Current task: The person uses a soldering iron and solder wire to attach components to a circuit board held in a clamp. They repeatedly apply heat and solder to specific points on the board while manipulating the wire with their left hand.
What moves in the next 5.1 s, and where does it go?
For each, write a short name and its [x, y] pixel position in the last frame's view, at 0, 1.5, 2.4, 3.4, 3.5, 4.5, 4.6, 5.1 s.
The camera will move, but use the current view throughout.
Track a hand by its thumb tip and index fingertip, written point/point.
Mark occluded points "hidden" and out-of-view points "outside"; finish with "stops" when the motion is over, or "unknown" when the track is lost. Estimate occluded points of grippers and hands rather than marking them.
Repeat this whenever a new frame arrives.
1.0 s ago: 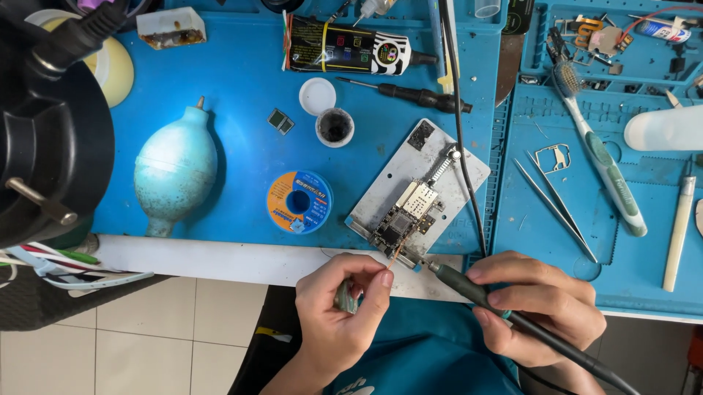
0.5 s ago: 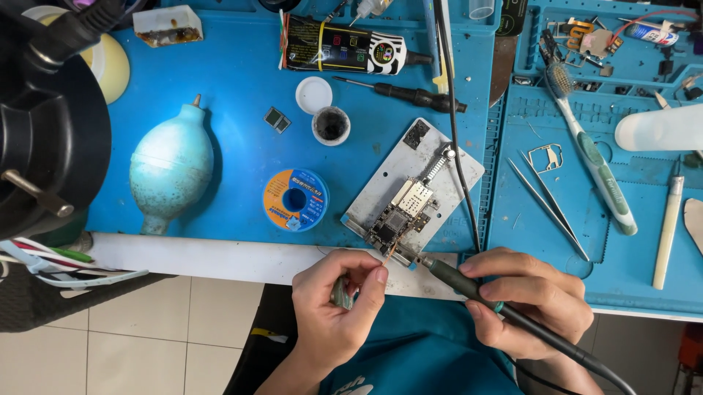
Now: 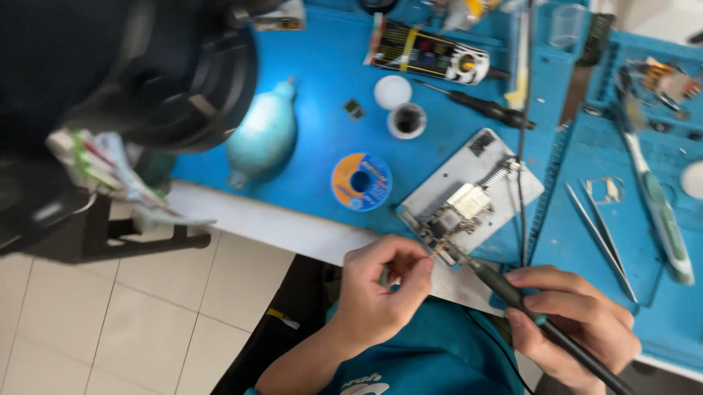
green-handled soldering iron: [518, 302] [541, 309] [524, 307] [504, 309] stops
pale green desoldering wick spool: [388, 279] [387, 282] [393, 278] [392, 279] [391, 278] [384, 274] [378, 279] [340, 282]
left hand: [431, 263]/[428, 272] [428, 266]/[428, 273] [433, 263]/[430, 268] [436, 264]/[432, 265] [436, 265]/[433, 263] [418, 254]/[418, 249] [405, 261]/[408, 262] [326, 260]/[305, 241]
right hand: [508, 315]/[527, 302] [522, 315]/[544, 310] [513, 312]/[526, 309] [492, 315]/[506, 316] [490, 316]/[504, 318] [496, 315]/[512, 317] stops

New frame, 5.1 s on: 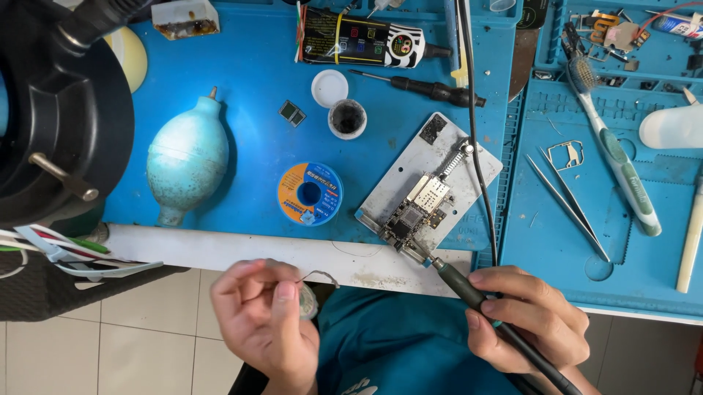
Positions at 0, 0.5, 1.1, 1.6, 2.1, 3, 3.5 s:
green-handled soldering iron: [479, 303] [481, 306] [481, 304] [482, 304] [501, 301] [483, 304] [483, 303]
pale green desoldering wick spool: [306, 302] [270, 247] [277, 217] stops
thin solder wire strand: [351, 253] [351, 253] [351, 253] [348, 254] [343, 254] [361, 233] [361, 232]
left hand: [285, 284]/[260, 267] [284, 245]/[244, 225] [302, 233]/[304, 231] [389, 257]/[387, 250] [382, 299]/[376, 294] [412, 260]/[400, 264] [411, 256]/[399, 261]
right hand: [471, 310]/[485, 304] [470, 310]/[487, 306] [470, 309]/[485, 304] [473, 309]/[488, 306] [496, 310]/[511, 306] [467, 308]/[482, 304] [466, 307]/[483, 303]

